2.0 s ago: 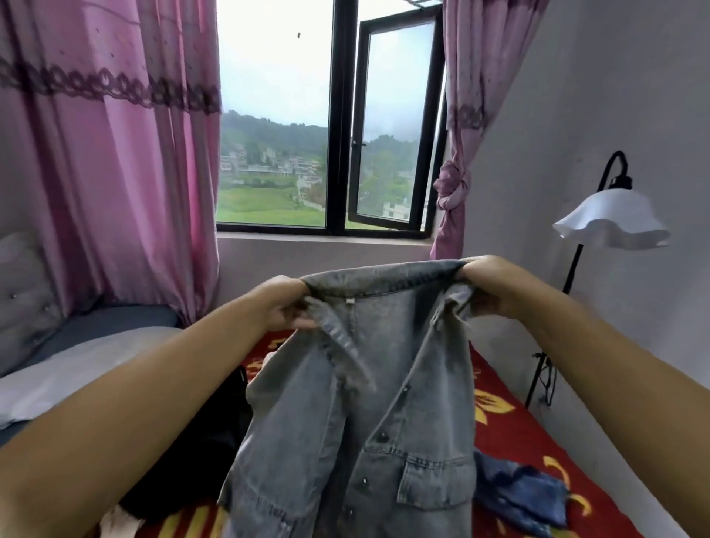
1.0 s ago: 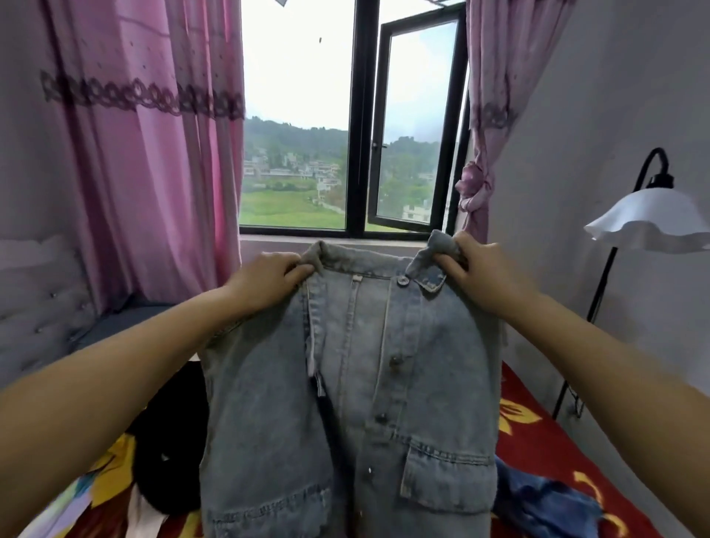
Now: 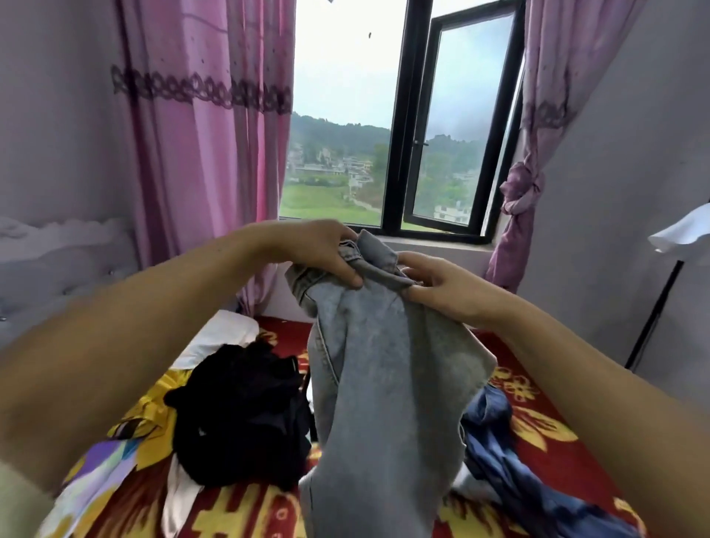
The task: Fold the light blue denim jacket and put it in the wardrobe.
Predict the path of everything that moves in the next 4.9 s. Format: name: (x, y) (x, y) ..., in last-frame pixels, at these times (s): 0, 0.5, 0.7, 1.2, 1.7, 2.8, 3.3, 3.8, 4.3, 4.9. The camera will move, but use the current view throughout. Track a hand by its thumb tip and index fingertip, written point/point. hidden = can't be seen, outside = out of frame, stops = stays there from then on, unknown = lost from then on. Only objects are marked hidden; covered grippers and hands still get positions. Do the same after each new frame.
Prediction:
light blue denim jacket: (383, 394) (366, 386) (342, 402) (322, 390) outside outside outside outside outside outside
left hand: (358, 288)/(371, 263) (322, 273)/(342, 262) (299, 275)/(315, 270) (288, 390)/(311, 388) outside outside outside outside outside outside
right hand: (395, 290)/(372, 261) (412, 348)/(416, 351) (377, 331)/(382, 335) (362, 407)/(359, 406) outside outside outside (311, 537)/(312, 508) outside outside

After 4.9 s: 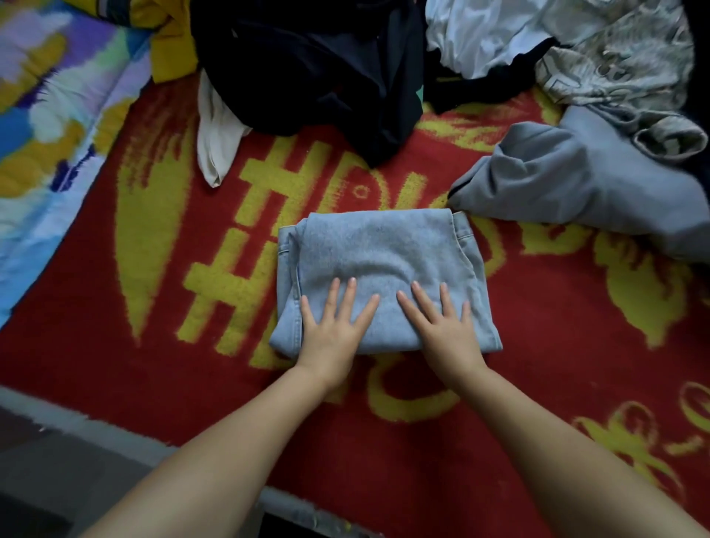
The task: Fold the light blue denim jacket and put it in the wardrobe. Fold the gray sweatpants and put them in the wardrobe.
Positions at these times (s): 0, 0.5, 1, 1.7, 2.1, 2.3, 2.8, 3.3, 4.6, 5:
light blue denim jacket: (383, 283) (308, 323) hidden hidden hidden outside outside outside hidden hidden
left hand: (343, 333)/(372, 289) (240, 357)/(272, 262) outside unknown
right hand: (420, 330)/(403, 287) (400, 335)/(335, 254) outside unknown

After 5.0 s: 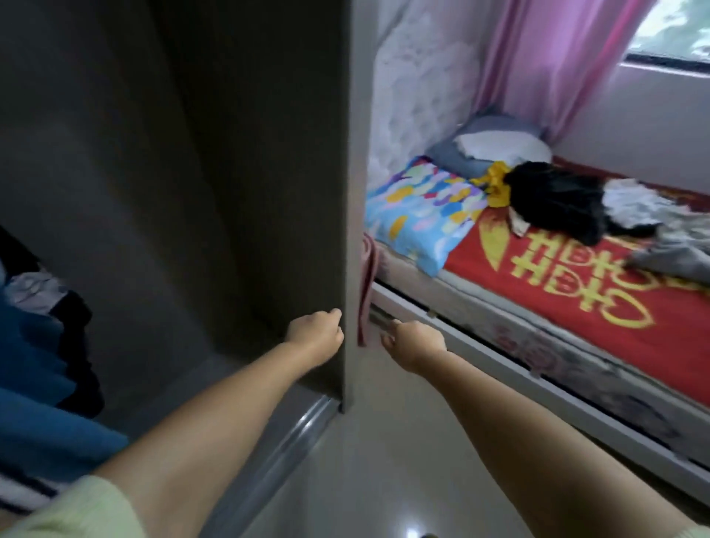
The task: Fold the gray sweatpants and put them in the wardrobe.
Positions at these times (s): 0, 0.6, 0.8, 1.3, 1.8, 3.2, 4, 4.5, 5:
gray sweatpants: (677, 257) (677, 257) (677, 257) (677, 257) (677, 257) outside outside outside outside
left hand: (338, 323)/(334, 325) (683, 351)/(672, 355) (706, 328)/(695, 332) outside/(701, 248) outside/(702, 252) (669, 208)/(662, 215) outside outside outside
right hand: (383, 331)/(394, 332) outside outside outside outside outside outside outside outside

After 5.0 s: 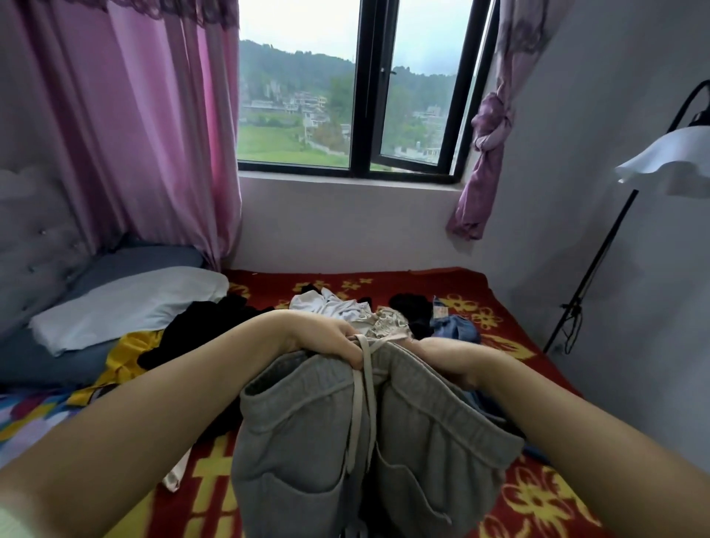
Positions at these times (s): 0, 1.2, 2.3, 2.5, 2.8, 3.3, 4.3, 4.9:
gray sweatpants: (366, 444) (181, 396) (305, 497) (304, 518) (357, 531) outside (369, 532) outside
left hand: (364, 364)/(361, 362) (7, 203)/(11, 220) (448, 537)/(404, 524) outside/(403, 520) outside outside outside outside
right hand: (386, 334)/(389, 369) (245, 212)/(217, 196) (412, 459)/(423, 453) (395, 475)/(404, 466) (465, 495)/(458, 476) (495, 530)/(485, 516) outside outside

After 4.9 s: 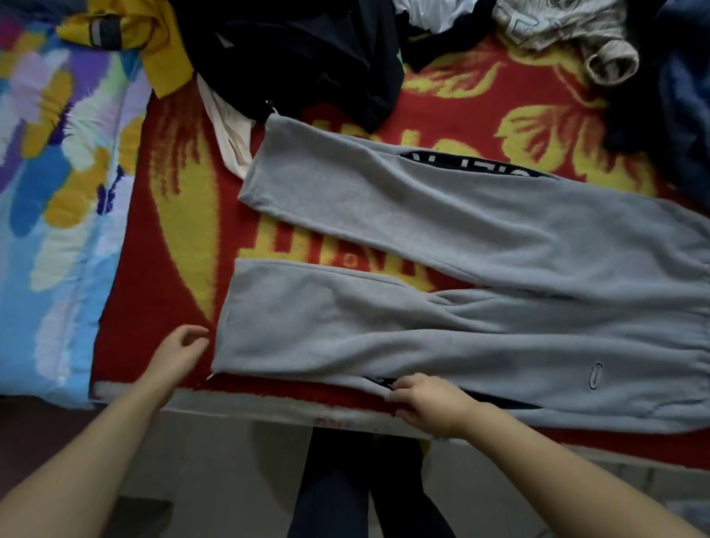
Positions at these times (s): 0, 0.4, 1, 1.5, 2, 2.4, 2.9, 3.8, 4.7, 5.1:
gray sweatpants: (488, 294) (476, 288) (457, 276) (441, 279) (431, 265) (439, 298) (464, 326) (500, 339) (516, 349) (495, 343)
left hand: (205, 343)/(210, 336) (274, 273)/(267, 256) (275, 223)/(291, 193) (280, 220)/(283, 209) (286, 136)/(290, 130) (255, 290)/(279, 282) (277, 357)/(284, 349) (554, 378)/(555, 356) (595, 357)/(580, 311) (615, 378)/(595, 335)
right hand: (394, 404)/(385, 393) (445, 300)/(438, 288) (431, 257)/(425, 244) (440, 229)/(432, 222) (473, 152)/(479, 146) (480, 320)/(467, 308) (443, 357)/(426, 358) outside outside outside

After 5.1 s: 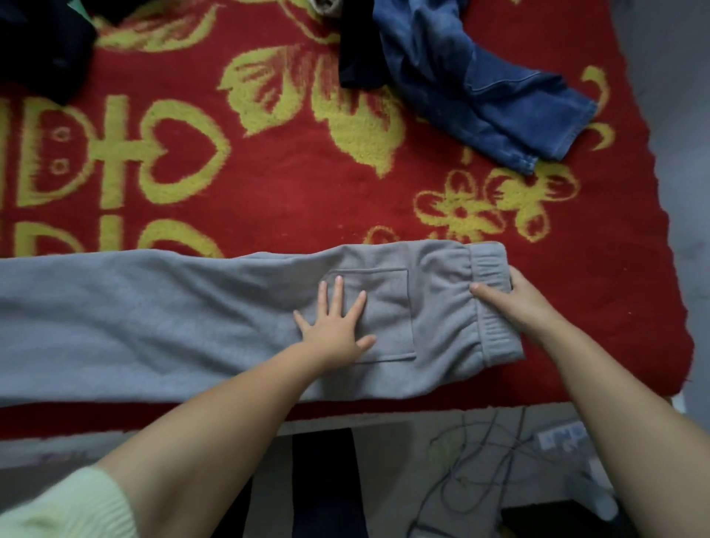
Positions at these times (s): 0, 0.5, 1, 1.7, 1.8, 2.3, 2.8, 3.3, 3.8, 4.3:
gray sweatpants: (255, 324) (77, 339) (113, 329) outside outside outside outside outside outside outside
left hand: (375, 336)/(363, 292) (142, 286)/(182, 291) (215, 330)/(177, 284) outside outside outside outside outside (45, 356)/(22, 347) (141, 338)/(18, 334)
right hand: (468, 287)/(473, 272) (170, 350)/(181, 311) (293, 314)/(314, 312) outside outside (20, 371)/(31, 317) (149, 237)/(148, 244) outside (50, 304)/outside (127, 310)/(23, 321)

